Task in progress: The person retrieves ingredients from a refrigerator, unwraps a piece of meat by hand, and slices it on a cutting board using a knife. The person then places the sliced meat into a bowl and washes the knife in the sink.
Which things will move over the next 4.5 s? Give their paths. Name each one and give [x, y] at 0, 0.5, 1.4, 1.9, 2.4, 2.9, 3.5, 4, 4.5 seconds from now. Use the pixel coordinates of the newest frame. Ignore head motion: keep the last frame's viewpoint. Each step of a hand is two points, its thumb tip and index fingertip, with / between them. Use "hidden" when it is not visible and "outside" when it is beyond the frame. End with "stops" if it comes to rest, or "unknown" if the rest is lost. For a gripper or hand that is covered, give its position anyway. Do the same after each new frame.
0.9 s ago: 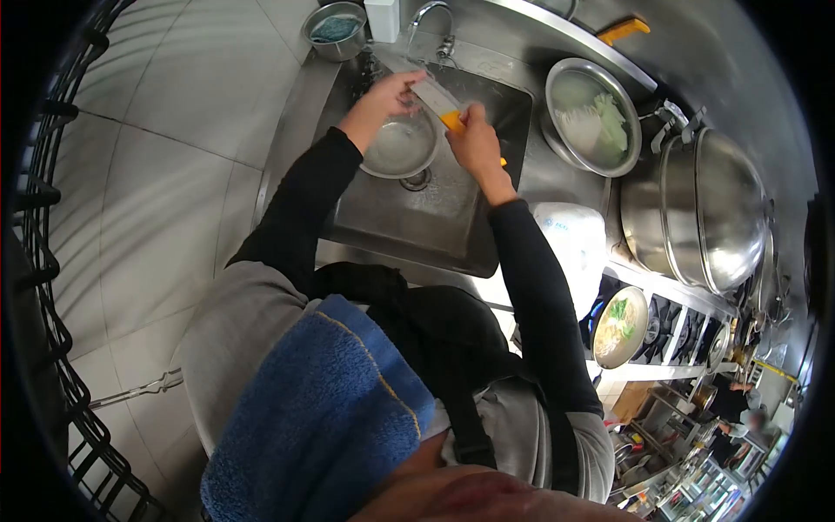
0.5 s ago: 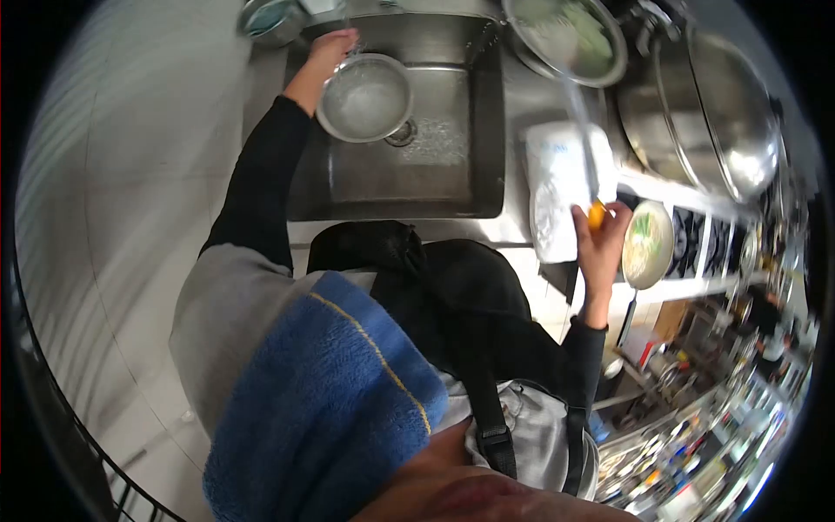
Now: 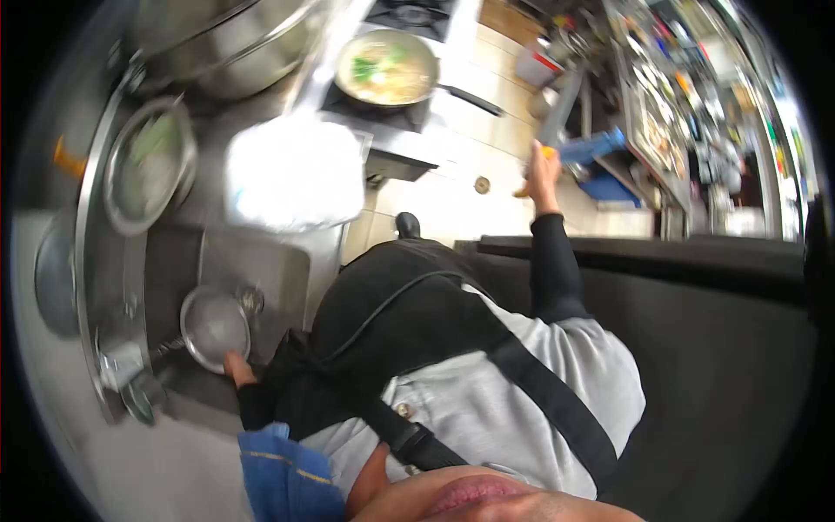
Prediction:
yellow-handled knife: [553, 130] [551, 147] [582, 227] [612, 210] [659, 251] [705, 337] [677, 420] hidden hidden
left hand: [229, 349]/[234, 351] [224, 347]/[212, 359] outside [655, 54]/[661, 41] [719, 156]/[722, 158] [688, 234]/[688, 236] [669, 255]/[667, 255] [683, 287]/[681, 287] [680, 317]/[678, 318]
right hand: [537, 141]/[536, 147] [538, 155]/[540, 162] [572, 226]/[569, 230] [609, 207]/[600, 215] [654, 245]/[652, 250] [701, 335]/[698, 337] [682, 424]/[679, 427] [681, 393]/[680, 395] [672, 320]/[669, 322]

